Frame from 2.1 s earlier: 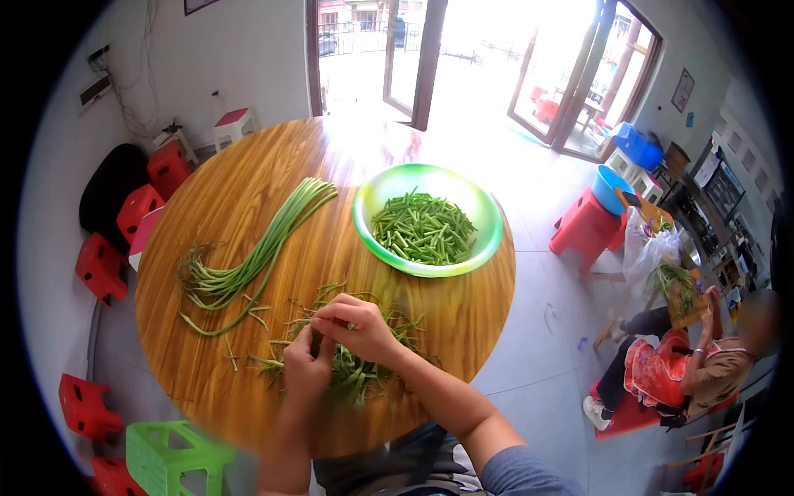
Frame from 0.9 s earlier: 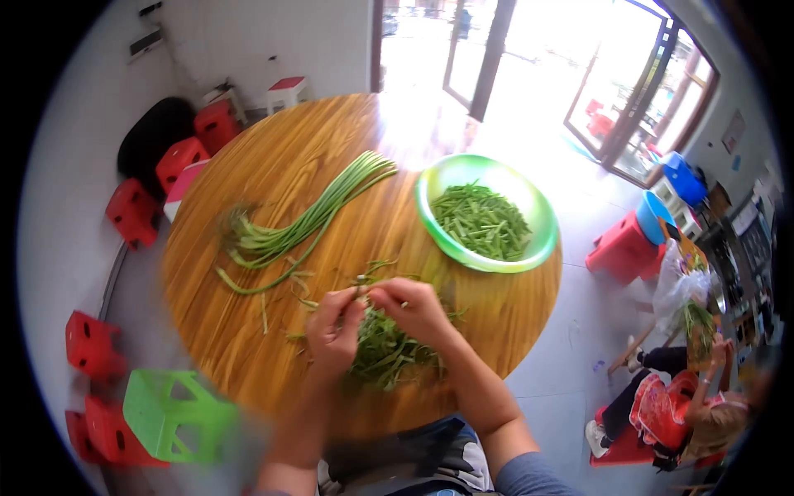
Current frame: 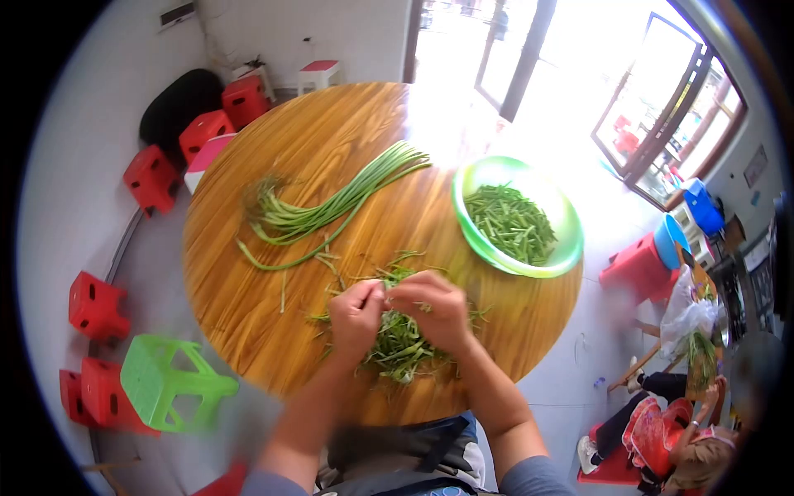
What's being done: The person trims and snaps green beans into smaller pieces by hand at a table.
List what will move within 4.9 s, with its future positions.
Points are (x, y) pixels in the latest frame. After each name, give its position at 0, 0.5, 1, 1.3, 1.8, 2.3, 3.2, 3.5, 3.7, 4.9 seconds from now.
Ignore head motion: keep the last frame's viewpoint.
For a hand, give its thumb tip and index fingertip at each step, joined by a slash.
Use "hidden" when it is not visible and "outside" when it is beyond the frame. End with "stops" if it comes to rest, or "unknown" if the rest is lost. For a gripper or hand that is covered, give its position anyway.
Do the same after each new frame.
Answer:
short green stalk piece: (385, 293) (385, 274) (406, 282) (413, 286) (339, 265) (359, 265) (415, 301) (404, 292) (382, 302) (406, 292)
left hand: (378, 287)/(384, 288) (371, 279)/(379, 274) (400, 295)/(404, 279) (408, 302)/(407, 291) (332, 261)/(347, 255) (350, 267)/(369, 262) (407, 301)/(420, 308) (401, 294)/(410, 308) (386, 291)/(398, 304) (405, 305)/(411, 312)
right hand: (397, 303)/(396, 292) (414, 282)/(421, 276) (408, 288)/(407, 270) (421, 274)/(426, 268) (412, 318)/(415, 314) (408, 291)/(419, 290) (429, 272)/(421, 273) (415, 283)/(412, 277) (396, 309)/(393, 297) (418, 294)/(416, 285)

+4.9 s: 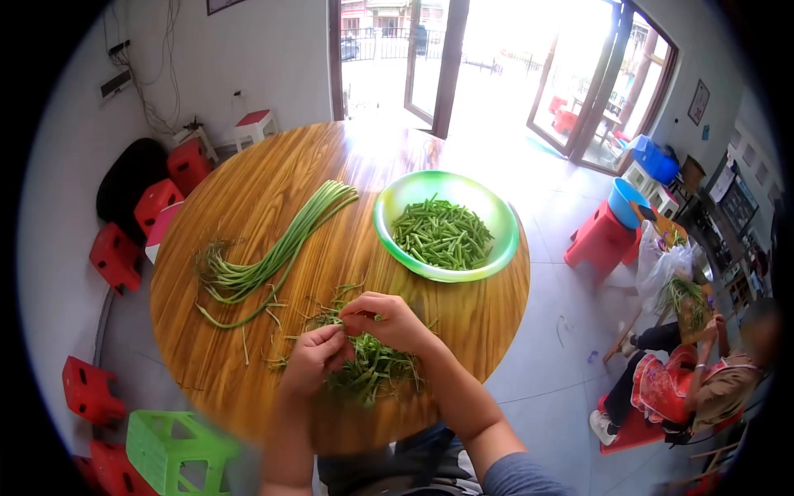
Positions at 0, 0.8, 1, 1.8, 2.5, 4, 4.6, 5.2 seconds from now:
short green stalk piece: (340, 324) (298, 317) (327, 318) (331, 320) (341, 321) (324, 322) (326, 314) (357, 291)
left hand: (341, 336)/(349, 341) (288, 308)/(301, 301) (310, 317)/(324, 318) (329, 322)/(343, 329) (336, 328)/(346, 337) (315, 328)/(321, 330) (318, 320)/(328, 322) (331, 321)/(332, 316)
right hand: (351, 323)/(348, 315) (344, 346)/(349, 340) (345, 315)/(345, 309) (342, 317)/(337, 313) (347, 308)/(342, 306) (335, 321)/(331, 316) (339, 320)/(335, 314) (359, 292)/(349, 300)

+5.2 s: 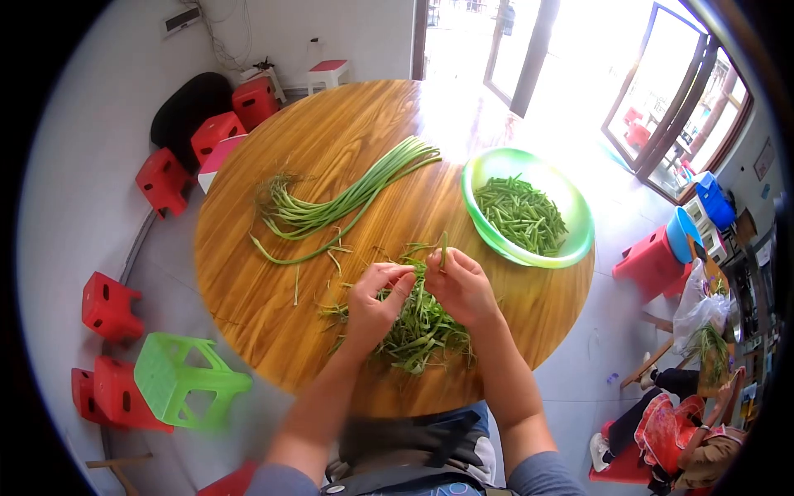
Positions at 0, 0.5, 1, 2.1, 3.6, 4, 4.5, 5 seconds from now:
long green stalk: (351, 226) (351, 226) (351, 226) (348, 218) (372, 291) (356, 355) (359, 365) (365, 350)
left hand: (411, 277)/(411, 272) (380, 262)/(383, 256) (381, 246)/(383, 242) (369, 184)/(375, 191) (370, 307)/(360, 271) (444, 327)/(445, 315) (445, 341)/(446, 330) (453, 342)/(460, 329)
right hand: (447, 253)/(435, 259) (473, 236)/(458, 229) (465, 243)/(462, 246) (464, 245)/(463, 245) (512, 289)/(509, 274) (515, 309)/(491, 291) (474, 325)/(463, 321) (490, 310)/(478, 318)

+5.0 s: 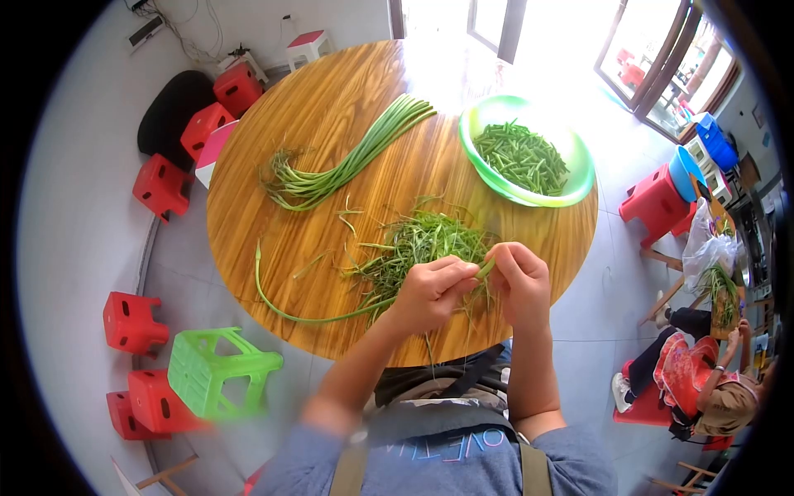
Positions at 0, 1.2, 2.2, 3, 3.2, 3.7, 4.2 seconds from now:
long green stalk: (391, 301) (395, 312) (369, 326) (408, 240) (420, 240) (474, 242) (474, 250)
left hand: (470, 284)/(476, 271) (458, 254)/(461, 244) (445, 255)/(456, 251) (418, 225)/(425, 212) (434, 231)/(443, 224) (474, 250)/(471, 251) (472, 261)/(472, 253)
right hand: (501, 250)/(491, 258) (479, 264)/(476, 257) (486, 279)/(491, 267) (497, 239)/(494, 225) (475, 245)/(477, 226) (499, 226)/(492, 223) (497, 221)/(487, 226)

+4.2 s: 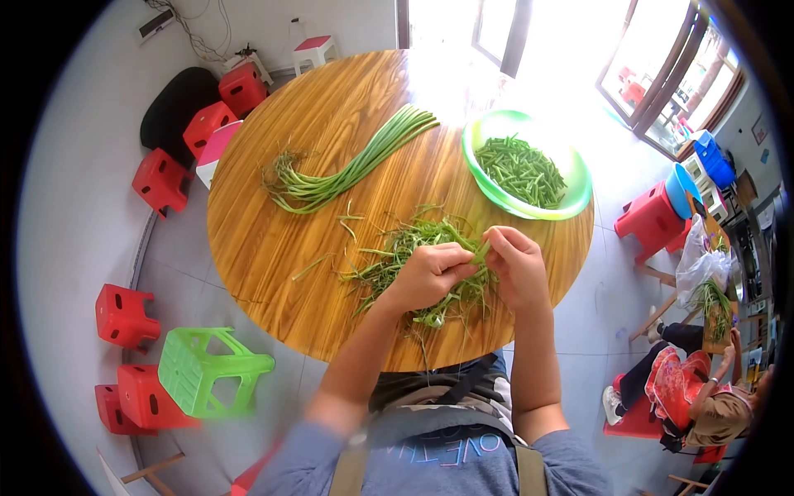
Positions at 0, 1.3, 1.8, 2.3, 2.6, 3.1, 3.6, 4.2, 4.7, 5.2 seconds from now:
long green stalk: (474, 258) (439, 243) (452, 249) (417, 248) (426, 258) (444, 270) (430, 317) (454, 258) (425, 244) (460, 253)
left hand: (471, 269)/(472, 261) (448, 237)/(457, 240) (455, 247)/(459, 254) (423, 220)/(436, 226) (434, 236)/(448, 237) (435, 289)/(434, 273) (474, 264)/(480, 276) (451, 252)/(455, 263) (420, 229)/(435, 237) (456, 247)/(462, 256)
right hand: (497, 231)/(487, 235) (489, 273)/(483, 272) (477, 237)/(475, 234) (438, 336)/(440, 333) (479, 260)/(479, 244) (508, 233)/(499, 228) (494, 240)/(486, 238) (470, 254)/(477, 247) (503, 229)/(508, 217) (477, 254)/(474, 243)

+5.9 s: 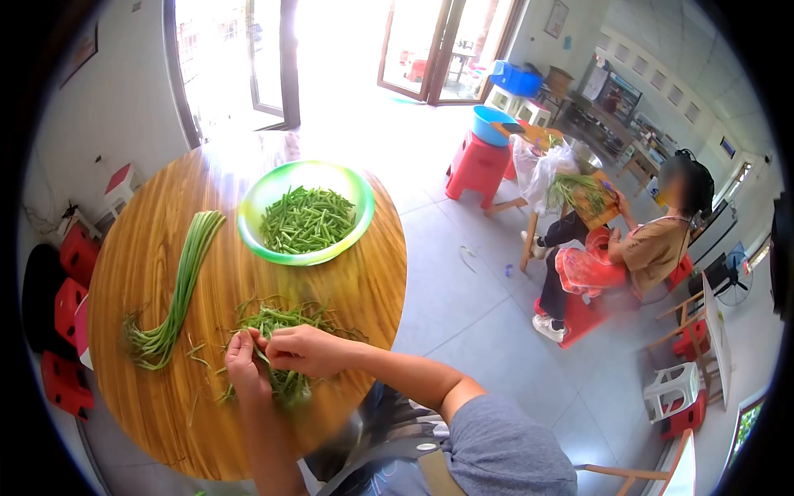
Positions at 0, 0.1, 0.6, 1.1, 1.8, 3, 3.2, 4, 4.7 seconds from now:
long green stalk: (256, 350) (249, 352) (230, 349) (246, 348) (278, 344) (255, 355) (284, 399) (284, 408) (286, 410)
left hand: (240, 327)/(251, 331) (230, 328)/(242, 329) (213, 332)/(225, 326) (230, 333)/(243, 322) (268, 333)/(280, 326) (234, 335)/(251, 329) (254, 335)/(271, 328) (271, 337)/(284, 337) (270, 338)/(283, 343)
right hand: (278, 365)/(280, 360) (283, 372)/(283, 367) (373, 286)/(365, 292) (273, 330)/(271, 320) (272, 327)/(268, 326) (293, 340)/(293, 331) (298, 266)/(301, 253) (277, 298)/(269, 304) (273, 311)/(268, 318)

